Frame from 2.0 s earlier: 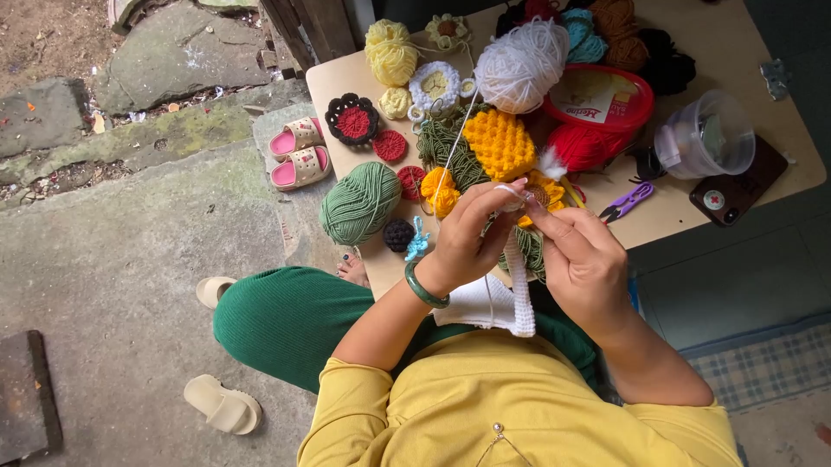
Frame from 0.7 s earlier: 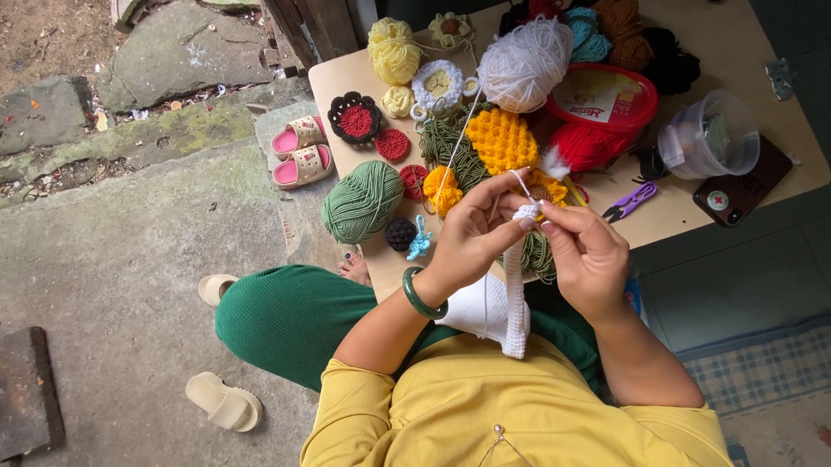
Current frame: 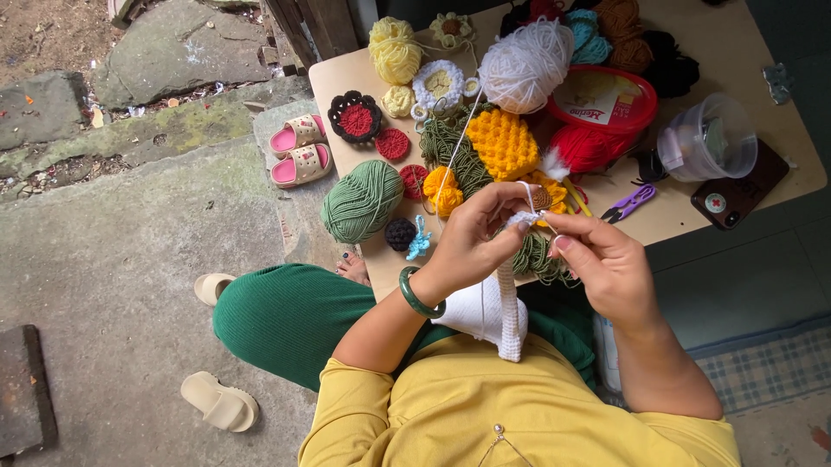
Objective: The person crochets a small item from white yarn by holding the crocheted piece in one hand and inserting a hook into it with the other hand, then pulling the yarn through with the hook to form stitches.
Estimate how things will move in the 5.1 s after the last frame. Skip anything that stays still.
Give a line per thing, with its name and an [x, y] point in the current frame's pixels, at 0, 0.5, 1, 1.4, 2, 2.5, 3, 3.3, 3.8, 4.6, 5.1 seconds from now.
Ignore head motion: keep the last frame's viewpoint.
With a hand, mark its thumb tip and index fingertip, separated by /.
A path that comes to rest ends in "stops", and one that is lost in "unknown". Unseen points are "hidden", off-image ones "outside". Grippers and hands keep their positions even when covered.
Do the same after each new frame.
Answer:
white crocheted piece: [497, 304] [499, 302] [490, 305] [486, 305] [488, 311] [496, 316] [501, 319] [498, 315] [502, 319] stops
yellow-handled crochet hook: [553, 230] [553, 230] [557, 230] [564, 249] [557, 238] [581, 247] [551, 229] [548, 231] hidden hidden [551, 247]
left hand: [531, 225]/[538, 188] [537, 222]/[538, 183] [524, 227]/[532, 196] [531, 246]/[546, 215] [535, 241]/[543, 213] [534, 238]/[551, 223] [534, 229]/[542, 216] [537, 229]/[538, 209] [533, 231]/[545, 221] [542, 236]/[537, 206] [548, 240]/[556, 226]
right hand: [562, 241]/[549, 217] [559, 228]/[556, 206] [562, 237]/[559, 230] [577, 257]/[566, 243] [572, 250]/[555, 241] [581, 255]/[557, 248] [561, 246]/[547, 229] [568, 253]/[549, 238] [569, 254]/[546, 236] [555, 249]/[548, 231] [558, 251]/[554, 228]

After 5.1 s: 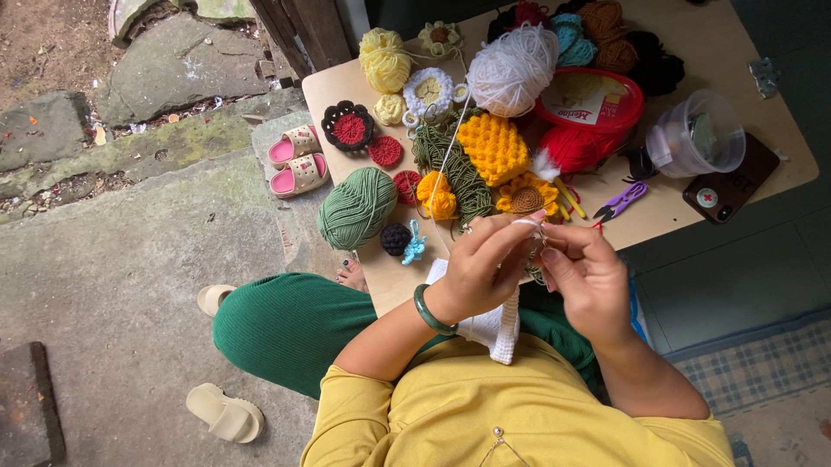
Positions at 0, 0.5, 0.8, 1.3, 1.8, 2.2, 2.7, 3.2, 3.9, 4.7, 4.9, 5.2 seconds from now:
white crocheted piece: [493, 322] [490, 312] [486, 313] [486, 313] [489, 316] [484, 313] [474, 314] [477, 310] [477, 318] [485, 313] stops
yellow-handled crochet hook: [541, 246] [541, 235] [544, 238] [550, 244] [554, 238] [557, 241] [564, 257] [559, 256] [583, 260] [568, 248] [565, 245] [559, 243]
left hand: [537, 239]/[543, 224] [532, 235]/[527, 199] [523, 227]/[522, 201] [530, 242]/[538, 219] [538, 241]/[542, 208] [528, 240]/[534, 212] [538, 253]/[551, 234] [529, 259]/[543, 226] [529, 252]/[537, 226] [534, 243]/[530, 215] stops
right hand: [548, 250]/[543, 227] [545, 239]/[538, 223] [561, 241]/[531, 223] [558, 253]/[546, 226] [558, 244]/[562, 222] [564, 250]/[562, 243] [573, 267]/[565, 246] [570, 268]/[556, 249] [588, 263]/[553, 249] [551, 251]/[540, 236] stops

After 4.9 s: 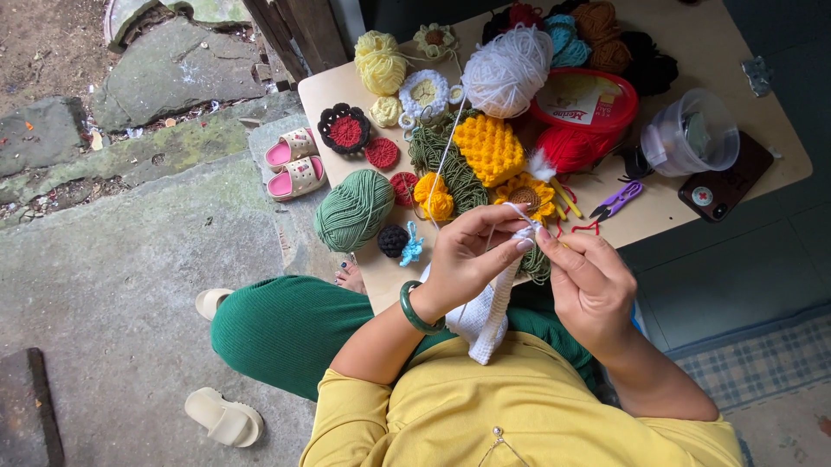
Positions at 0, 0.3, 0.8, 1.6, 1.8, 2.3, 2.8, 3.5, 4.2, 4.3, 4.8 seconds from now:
white crocheted piece: [483, 307] [484, 309] [482, 318] [483, 315] [484, 314] [480, 318] [479, 322] [479, 321] [480, 327] [481, 325] [477, 308]
yellow-handled crochet hook: [561, 244] [555, 241] [545, 245] hidden hidden hidden hidden hidden [542, 250] [547, 265] [532, 237]
left hand: [528, 245]/[524, 210] [530, 246]/[524, 214] [531, 241]/[526, 215] [528, 237]/[517, 200] [528, 239]/[515, 201] [526, 238]/[519, 209] [524, 243]/[530, 226] [523, 241]/[527, 220] [528, 246]/[535, 231] [530, 243]/[530, 218] [522, 239]/[519, 203]

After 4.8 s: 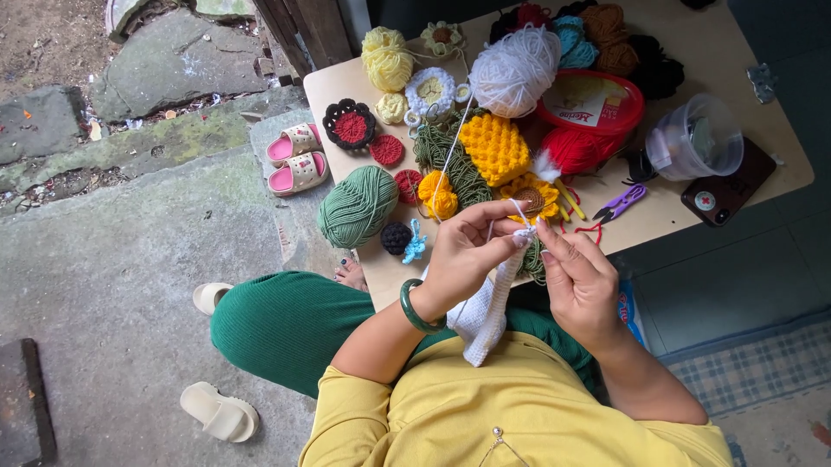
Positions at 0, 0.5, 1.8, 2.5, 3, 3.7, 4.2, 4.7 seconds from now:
white crocheted piece: [483, 307] [482, 307] [478, 325] [480, 312] [476, 308] [492, 298] [453, 242] [484, 277]
yellow-handled crochet hook: [540, 237] [560, 250] [556, 250] [553, 240] [560, 260] [566, 210] [538, 312] [551, 204]
left hand: [530, 239]/[528, 203] [524, 247]/[526, 215] [539, 247]/[554, 223] [536, 240]/[536, 212] [535, 258]/[545, 238] [520, 249]/[549, 215] [508, 308]/[510, 288] [527, 220]/[533, 183]
right hand: [551, 251]/[538, 224] [562, 252]/[532, 234] [564, 254]/[554, 233] [557, 249]/[558, 238] [573, 263]/[564, 263] [572, 248]/[561, 229] [598, 309]/[553, 290] [564, 224]/[552, 207]

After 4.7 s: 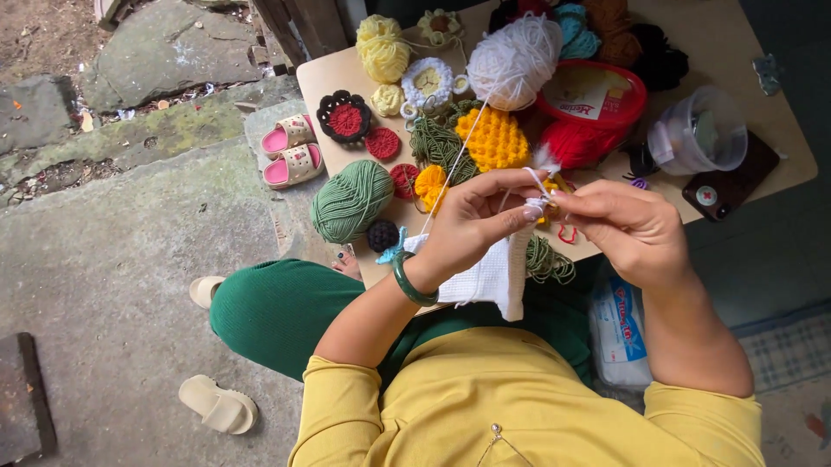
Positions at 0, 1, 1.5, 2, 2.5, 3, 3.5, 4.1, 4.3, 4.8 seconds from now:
white crocheted piece: [487, 272] [495, 282] [495, 283] [501, 287] [498, 283] [491, 285] [484, 283] [480, 293] [437, 253] [479, 284]
yellow-handled crochet hook: [556, 197] [546, 211] [541, 208] [542, 220] [544, 224] [546, 231] [548, 237] [552, 249] [564, 273] [574, 253]
left hand: [531, 214]/[538, 176] [532, 217]/[536, 197] [528, 213]/[533, 193] [536, 221]/[539, 199] [535, 221]/[532, 184] [514, 215]/[524, 189] [523, 232]/[535, 205] [519, 243]/[540, 208] [537, 237]/[558, 213] [532, 239]/[537, 206]
right hand: [569, 218]/[557, 200] [561, 230]/[538, 220] [550, 228]/[541, 212] [549, 235]/[547, 210] [549, 230]/[548, 217] [557, 232]/[531, 214] [556, 250]/[546, 223] [556, 254]/[547, 230] [562, 249]/[552, 220] [556, 243]/[554, 230]

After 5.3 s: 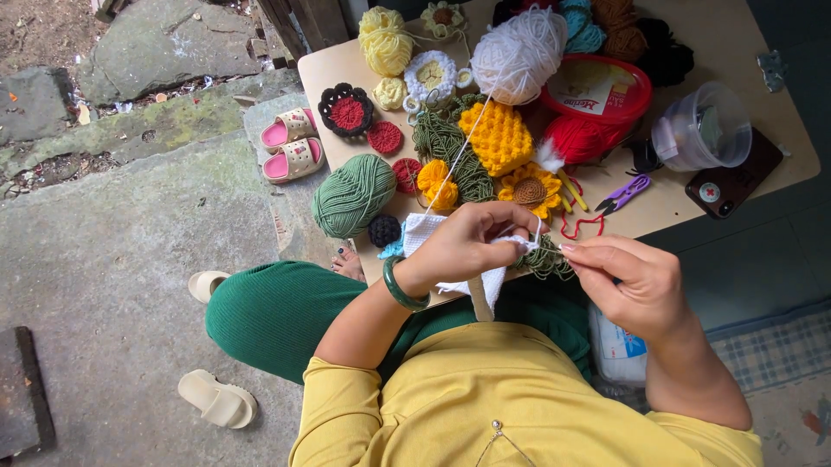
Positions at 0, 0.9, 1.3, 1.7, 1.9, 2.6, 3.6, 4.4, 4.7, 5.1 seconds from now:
white crocheted piece: [478, 278] [484, 279] [481, 288] [429, 244] [431, 243] [433, 243] [487, 283] [481, 279] [438, 248] [483, 283]
yellow-handled crochet hook: [556, 250] [569, 240] [557, 238] [583, 243] [583, 244] hidden hidden [557, 242] [562, 235] [559, 229]
left hand: [527, 246]/[541, 234] [542, 248]/[555, 216] [538, 248]/[544, 223] [530, 238]/[541, 215] [525, 236]/[539, 222] [527, 233]/[542, 215] [532, 226]/[534, 195] [534, 236]/[544, 210] [553, 231]/[562, 207] [541, 230]/[543, 201]
right hand: [572, 261]/[565, 254] [573, 244]/[566, 221] [578, 255]/[560, 241] [590, 247]/[559, 239] [594, 248]/[556, 239] [556, 244]/[546, 226] [550, 232]/[550, 217] [564, 248]/[553, 222] [567, 240]/[560, 218] [558, 236]/[558, 218]

